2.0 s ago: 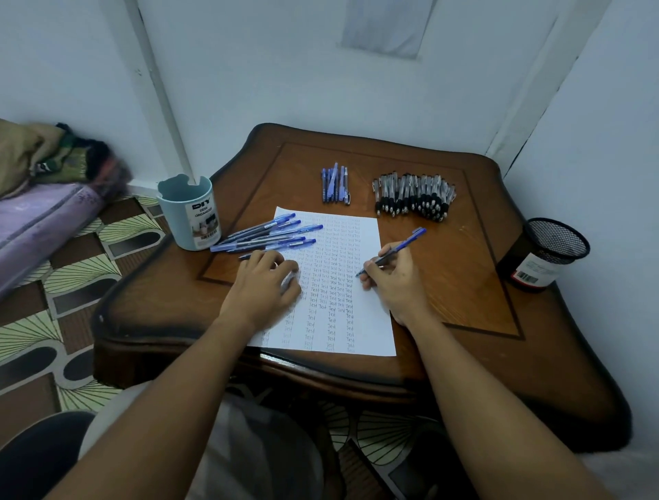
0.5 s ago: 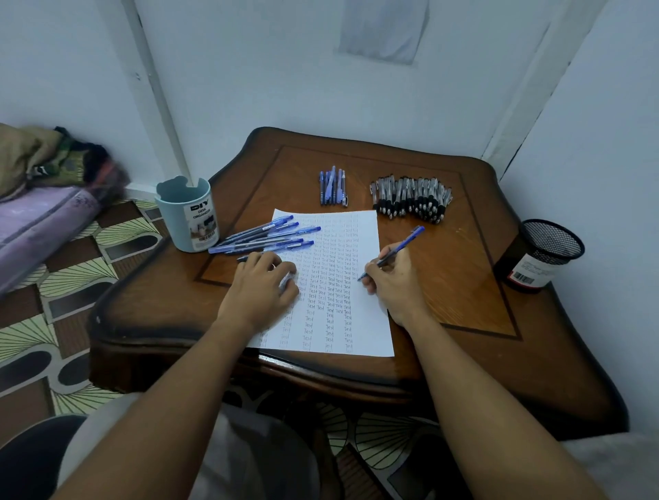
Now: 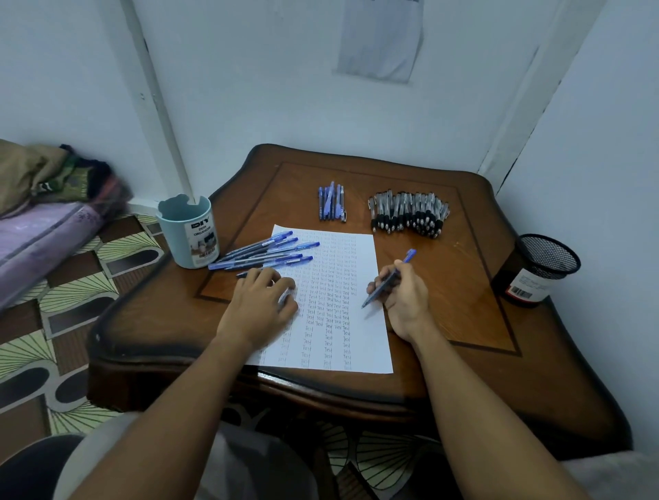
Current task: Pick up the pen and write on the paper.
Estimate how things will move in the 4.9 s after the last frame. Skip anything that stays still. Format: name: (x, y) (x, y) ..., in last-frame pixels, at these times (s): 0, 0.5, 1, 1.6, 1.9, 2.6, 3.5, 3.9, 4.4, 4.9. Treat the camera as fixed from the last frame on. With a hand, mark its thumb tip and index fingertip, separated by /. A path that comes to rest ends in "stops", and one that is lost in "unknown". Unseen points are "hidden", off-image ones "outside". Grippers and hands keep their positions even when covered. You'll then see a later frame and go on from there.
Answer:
blue ballpoint pen: (389, 278) (399, 280) (391, 281) (392, 284) (391, 285) (358, 224) (319, 193) hidden hidden hidden
blue ballpoint pen: hidden hidden hidden hidden hidden hidden hidden (257, 238) (289, 230) (340, 230)
right hand: (394, 262)/(380, 276) (398, 266)/(384, 262) (391, 265)/(378, 264) (390, 269)/(382, 270) (392, 272)/(384, 253) (352, 225)/(351, 216) (313, 195)/(317, 191) (290, 230)/(278, 231) (314, 209)/(306, 213) (344, 214)/(349, 206)

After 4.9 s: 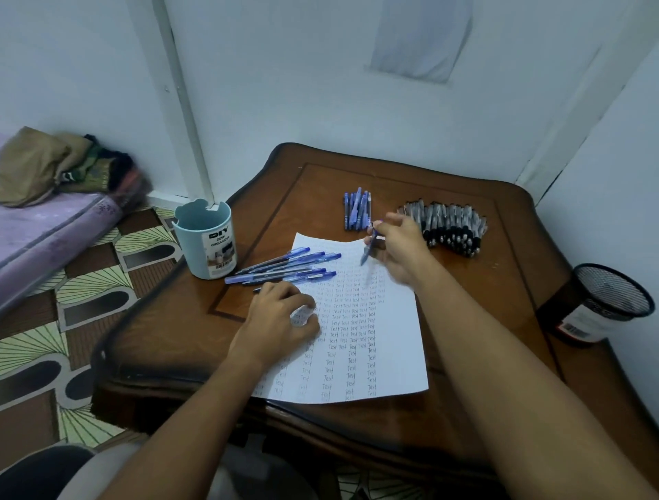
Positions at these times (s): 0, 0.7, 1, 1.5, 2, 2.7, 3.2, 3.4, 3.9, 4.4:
blue ballpoint pen: (370, 245) (407, 300) (414, 291) (422, 296) (422, 298) (422, 296) (423, 298) (427, 295) (423, 299) (421, 300)
left hand: (317, 313)/(315, 307) (319, 320)/(317, 310) (319, 319)/(317, 309) (318, 319)/(315, 308) (317, 319)/(314, 307) (316, 318)/(313, 306) (315, 318)/(313, 308) (314, 318)/(310, 307) (302, 317)/(301, 314) (295, 319)/(296, 309)
right hand: (376, 228)/(381, 219) (400, 273)/(390, 278) (403, 285)/(417, 279) (392, 313)/(405, 303) (391, 310)/(405, 303) (391, 310)/(405, 303) (394, 311)/(407, 301) (397, 309)/(410, 301) (433, 276)/(409, 302) (429, 278)/(405, 303)

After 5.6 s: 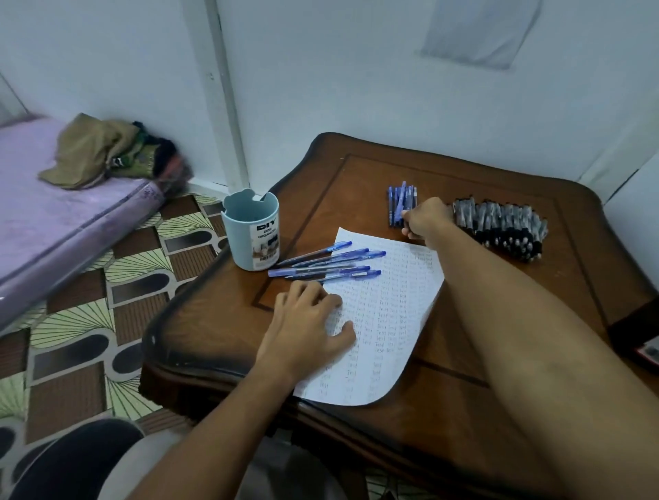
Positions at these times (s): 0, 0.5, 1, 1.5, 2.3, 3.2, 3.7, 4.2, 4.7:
blue ballpoint pen: (410, 219) (425, 214) (441, 210) (420, 209) hidden hidden (428, 216) stops
blue ballpoint pen: (314, 254) (314, 254) (314, 254) (314, 254) (314, 255) (379, 221) (441, 312) (454, 309) (484, 313)
right hand: (403, 212)/(406, 219) (371, 236)/(367, 229) (425, 236)/(432, 214) (422, 232)/(422, 227) (351, 236)/(342, 233) (412, 222)/(411, 214) (430, 273)/(425, 263) (462, 280)/(452, 285) (442, 324)/(467, 311)

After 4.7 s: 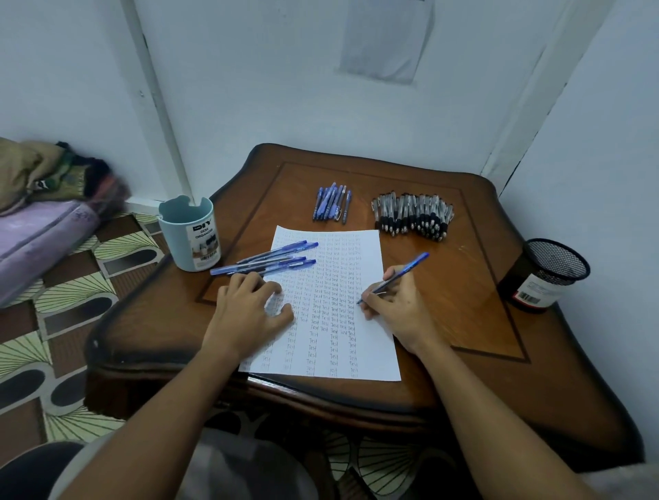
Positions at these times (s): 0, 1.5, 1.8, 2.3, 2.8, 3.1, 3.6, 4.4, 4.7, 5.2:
blue ballpoint pen: (393, 278) (392, 279) (397, 279) (396, 279) (396, 284) (397, 285) (397, 286) (340, 202) (339, 194) hidden
right hand: (366, 295)/(384, 281) (367, 295)/(380, 282) (370, 294)/(385, 283) (370, 293)/(384, 282) (404, 258)/(383, 283) (400, 262)/(384, 285) (397, 265)/(382, 287) (334, 214)/(336, 215) (332, 205)/(337, 214) (300, 223)/(298, 219)

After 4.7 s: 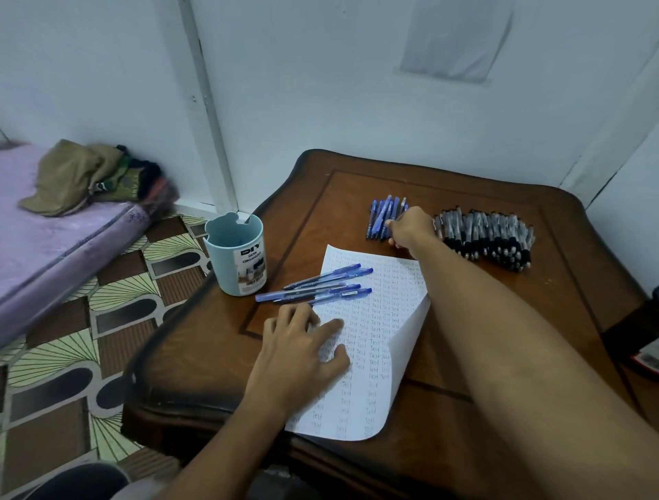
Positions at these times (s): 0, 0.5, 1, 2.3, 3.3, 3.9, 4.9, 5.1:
blue ballpoint pen: (334, 277) (334, 277) (329, 279) (431, 324) (468, 331) (473, 337) (476, 336) (480, 338)
right hand: (388, 222)/(394, 232) (355, 245)/(353, 239) (345, 265)/(336, 265) (421, 298)/(417, 282) (429, 341)/(443, 333) (432, 349)/(445, 342) (434, 348)/(448, 342) (436, 349)/(452, 343)

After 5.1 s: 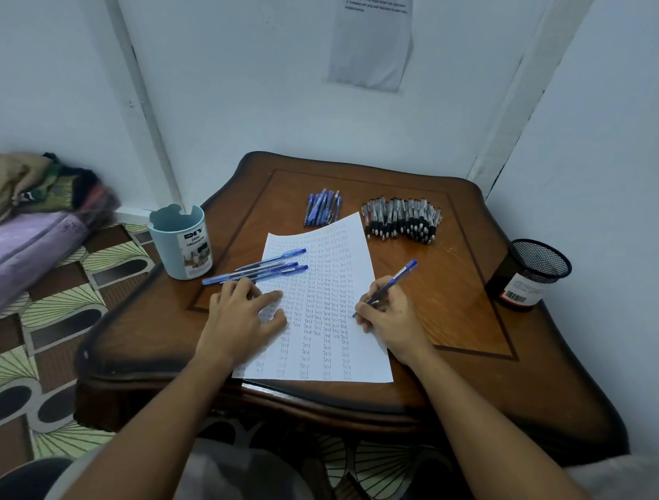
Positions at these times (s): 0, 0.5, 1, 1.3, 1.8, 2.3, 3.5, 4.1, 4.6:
blue ballpoint pen: (386, 288) (385, 287) (386, 288) (386, 289) (394, 285) (338, 204) hidden hidden hidden
blue ballpoint pen: (271, 260) (271, 260) (271, 260) (271, 260) (271, 260) (271, 260) (271, 260) (274, 256) (344, 247)
right hand: (359, 305)/(369, 297) (358, 304)/(368, 297) (396, 268)/(368, 293) (394, 272)/(368, 295) (371, 290)/(373, 289) (329, 232)/(327, 231) (296, 244)/(293, 240) (296, 246)/(291, 247) (346, 237)/(351, 224)

